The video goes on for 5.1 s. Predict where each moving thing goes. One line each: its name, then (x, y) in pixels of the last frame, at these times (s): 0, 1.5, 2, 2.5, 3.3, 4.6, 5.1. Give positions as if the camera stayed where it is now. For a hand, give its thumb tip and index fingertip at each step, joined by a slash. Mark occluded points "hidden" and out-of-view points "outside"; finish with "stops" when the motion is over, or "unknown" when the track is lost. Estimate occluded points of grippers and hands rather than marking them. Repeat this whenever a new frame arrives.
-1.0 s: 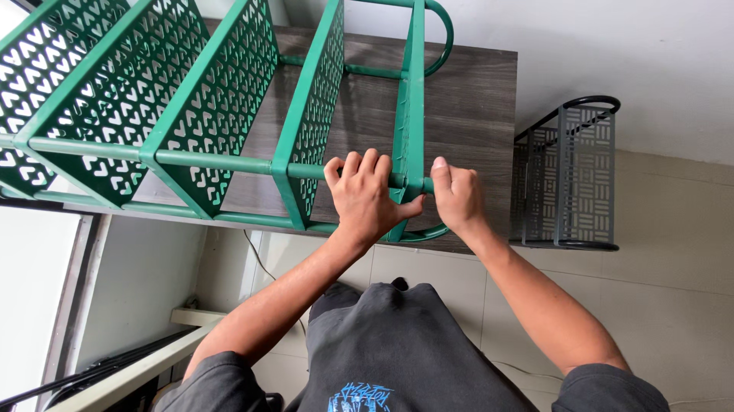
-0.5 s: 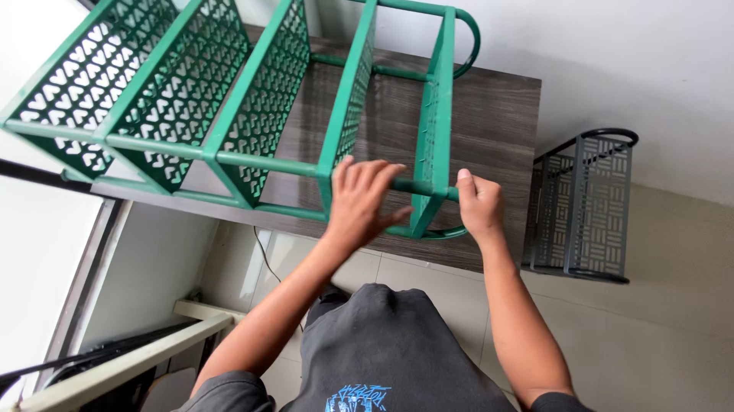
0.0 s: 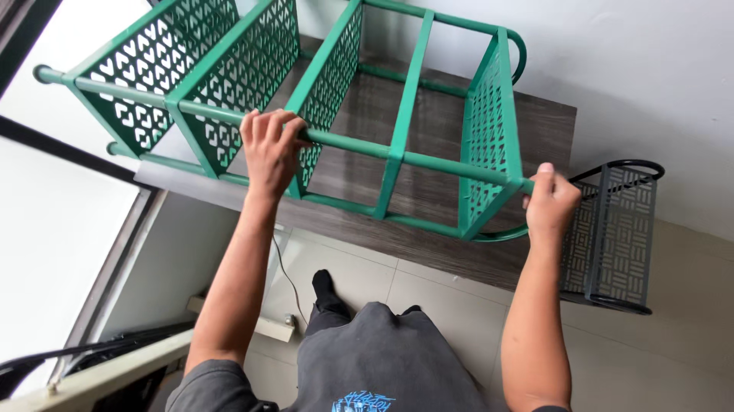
green plastic shelf rack: (323, 105) (385, 118) (410, 125) (424, 120) (437, 112) (450, 79) (420, 48)
left hand: (310, 138)/(302, 123) (314, 185)/(300, 165) (360, 218)/(352, 203) (286, 116)/(251, 76) (283, 130)/(277, 106) (344, 163)/(329, 153) (331, 88)/(335, 97)
right hand: (547, 162)/(532, 179) (387, 221)/(393, 217) (437, 197)/(428, 193) (443, 207)/(445, 211) (439, 210)/(466, 217) (457, 170)/(522, 159) (467, 193)/(526, 170)

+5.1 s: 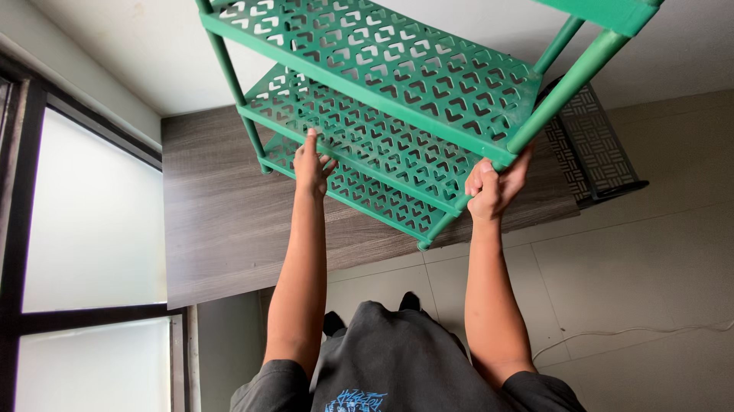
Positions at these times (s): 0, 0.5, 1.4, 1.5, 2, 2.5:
green plastic shelf rack: (384, 66) (363, 69) (341, 84) (341, 71) (337, 57) (334, 61)
left hand: (312, 134)/(315, 141) (321, 155)/(317, 156) (319, 169)/(311, 165) (317, 164)/(308, 159) stops
right hand: (488, 165)/(527, 124) (462, 181)/(485, 169) (415, 160)/(417, 154) (407, 153)/(412, 137) (403, 149)/(407, 136) (400, 150)/(400, 142)

